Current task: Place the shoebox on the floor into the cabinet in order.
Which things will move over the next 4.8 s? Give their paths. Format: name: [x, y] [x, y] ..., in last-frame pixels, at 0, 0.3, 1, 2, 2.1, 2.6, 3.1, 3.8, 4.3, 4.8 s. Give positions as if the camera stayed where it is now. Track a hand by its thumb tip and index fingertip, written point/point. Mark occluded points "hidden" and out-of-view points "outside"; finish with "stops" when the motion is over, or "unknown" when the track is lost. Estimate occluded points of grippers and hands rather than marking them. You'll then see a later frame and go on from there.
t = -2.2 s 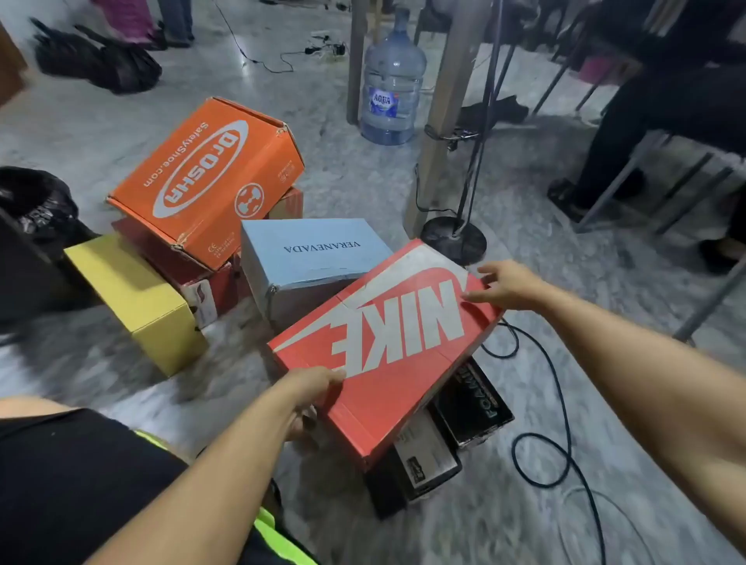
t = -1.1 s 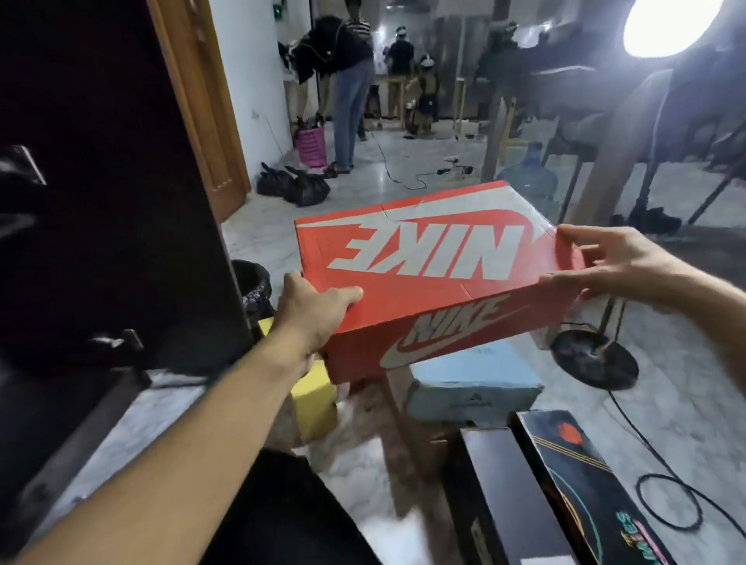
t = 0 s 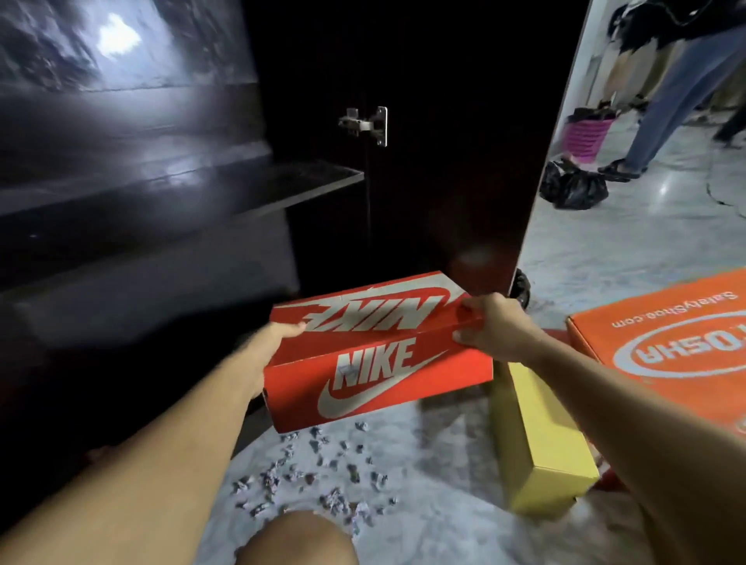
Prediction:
red Nike shoebox: [379, 347] [325, 339] [281, 314] [269, 301] [269, 301] [268, 294] [262, 303] stops
right hand: [454, 336]/[460, 321] [396, 325]/[386, 314] [342, 311]/[338, 310] [295, 317]/[291, 299] [295, 316]/[292, 299] [322, 312]/[321, 288] [524, 341]/[520, 312] outside outside outside

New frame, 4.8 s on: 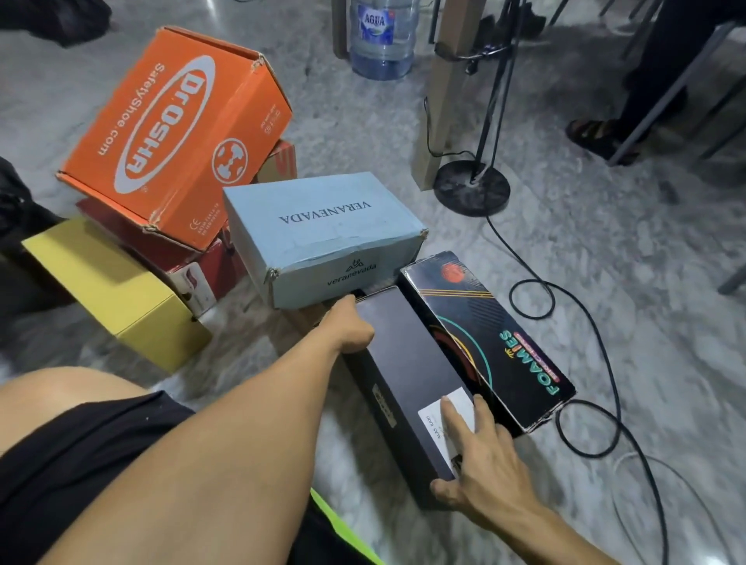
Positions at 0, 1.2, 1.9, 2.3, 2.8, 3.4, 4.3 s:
black Onitsuka Tiger shoebox: [408, 390] [138, 141] outside outside outside outside outside
left hand: [360, 333]/[357, 307] [11, 78]/outside outside outside outside outside outside
right hand: [427, 481]/[444, 395] [443, 70]/[460, 84] outside outside outside outside outside

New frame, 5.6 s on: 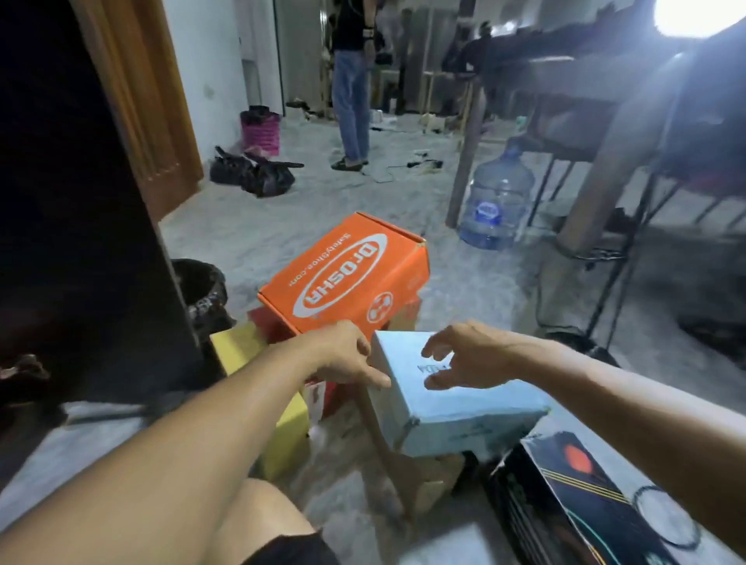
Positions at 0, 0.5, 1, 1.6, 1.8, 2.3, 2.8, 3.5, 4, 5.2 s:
black Skechers Foamies shoebox: [577, 507] [577, 507] [636, 563] outside [696, 562] [691, 400] [379, 281] outside outside outside
left hand: [393, 382]/[372, 367] [561, 476]/[543, 457] [561, 492]/[555, 477] [554, 540]/[550, 519] [627, 530]/[562, 474] [547, 332]/[514, 297] [256, 235]/[243, 215] outside outside outside
right hand: [424, 383]/[422, 354] [599, 523]/[601, 488] outside/[625, 524] outside outside outside [489, 273]/[513, 187] [143, 364]/[61, 247] outside outside

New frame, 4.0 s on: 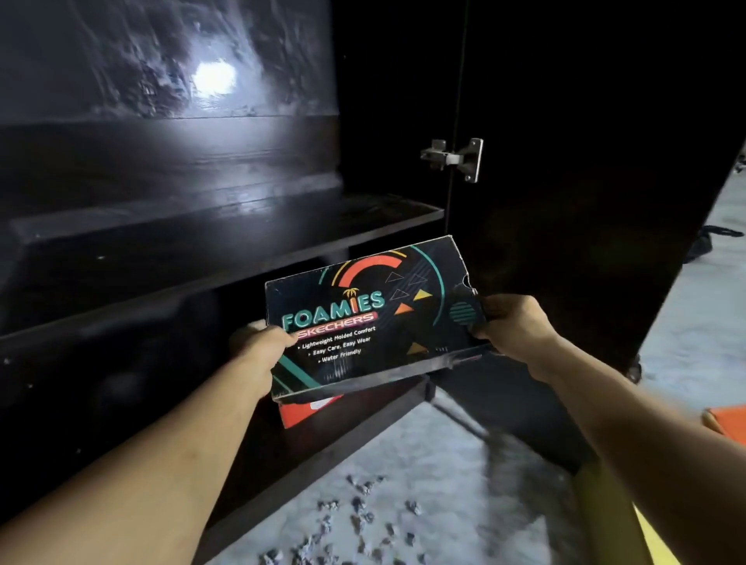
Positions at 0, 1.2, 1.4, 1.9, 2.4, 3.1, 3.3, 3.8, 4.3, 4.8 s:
black Skechers Foamies shoebox: [371, 320] [325, 284] [325, 283] [326, 283] [332, 286] stops
left hand: [298, 338]/[295, 327] [289, 324]/[303, 277] [284, 316]/[307, 271] [313, 330]/[325, 289] [599, 447]/[554, 377] unknown
right hand: [465, 332]/[461, 311] [349, 299]/[347, 253] [354, 300]/[343, 249] [381, 313]/[370, 265] [697, 429]/[675, 383] unknown

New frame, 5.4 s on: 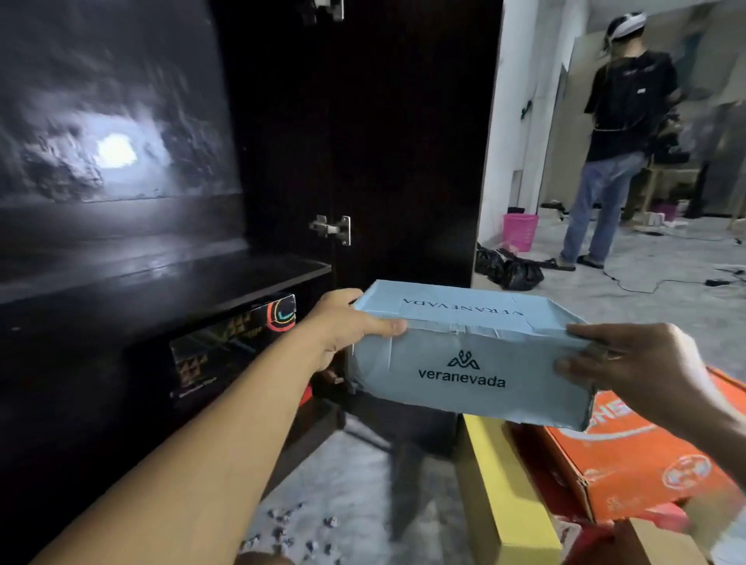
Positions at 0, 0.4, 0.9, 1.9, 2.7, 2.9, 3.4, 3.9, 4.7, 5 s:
light blue Veranevada shoebox: [469, 352] [323, 275] [275, 253] [258, 245] stops
plain brown cardboard shoebox: [653, 545] [653, 545] [653, 545] [653, 545] [653, 545] [653, 545] [653, 545] outside outside outside
left hand: [407, 334]/[389, 310] [271, 251]/[259, 240] [255, 232]/[228, 237] [262, 245]/[223, 223] [507, 392]/[484, 370] [588, 452]/[563, 434] outside outside/[605, 551] outside outside
right hand: [554, 371]/[564, 334] [385, 283]/[400, 261] [291, 261]/[312, 233] [307, 262]/[284, 219] [533, 369]/[527, 355] [631, 432]/[628, 416] outside outside outside outside

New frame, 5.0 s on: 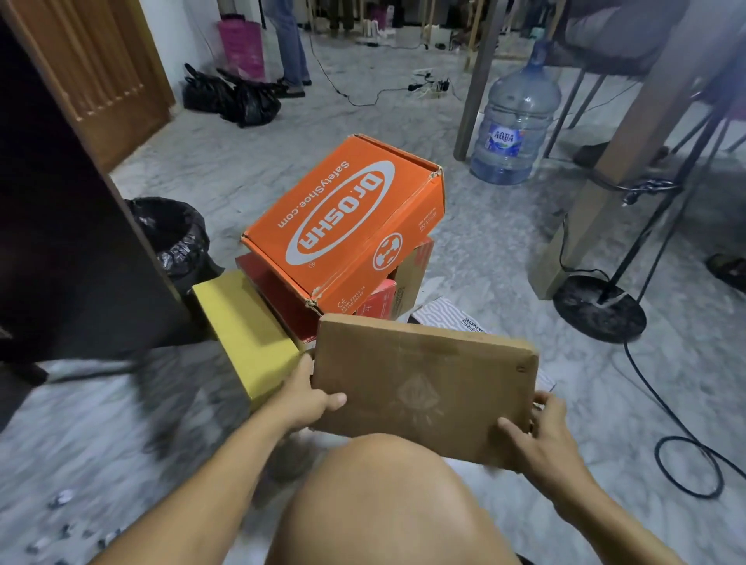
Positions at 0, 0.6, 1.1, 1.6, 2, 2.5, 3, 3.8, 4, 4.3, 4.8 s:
plain brown cardboard shoebox: [422, 387] [72, 125] hidden hidden hidden hidden hidden hidden hidden hidden hidden
black and white Skechers GoWalk shoebox: [445, 317] [445, 317] [445, 317] [445, 317] [445, 317] [445, 317] [445, 317] [445, 317] [467, 357] [461, 366] [452, 390]
left hand: [341, 396]/[328, 370] [80, 219]/[30, 176] unknown
right hand: [499, 423]/[522, 399] [336, 264]/[376, 119] unknown

